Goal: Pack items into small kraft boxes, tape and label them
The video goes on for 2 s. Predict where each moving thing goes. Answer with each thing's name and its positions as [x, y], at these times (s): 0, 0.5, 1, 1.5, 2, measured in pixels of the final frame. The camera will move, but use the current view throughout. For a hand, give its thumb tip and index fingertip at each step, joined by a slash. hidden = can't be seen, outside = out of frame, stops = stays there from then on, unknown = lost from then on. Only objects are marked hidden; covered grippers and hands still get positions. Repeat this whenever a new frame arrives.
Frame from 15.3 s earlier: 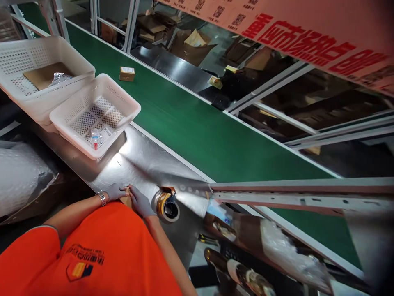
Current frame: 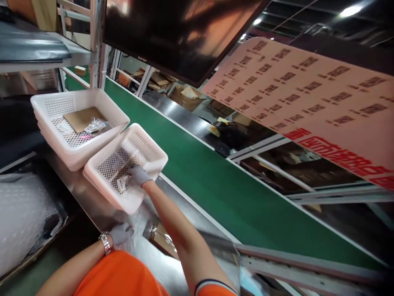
white shipping label: [124, 182] [156, 219] [187, 283] outside outside
right hand: [128, 175]/[128, 175] [159, 220]/[149, 222] outside outside outside

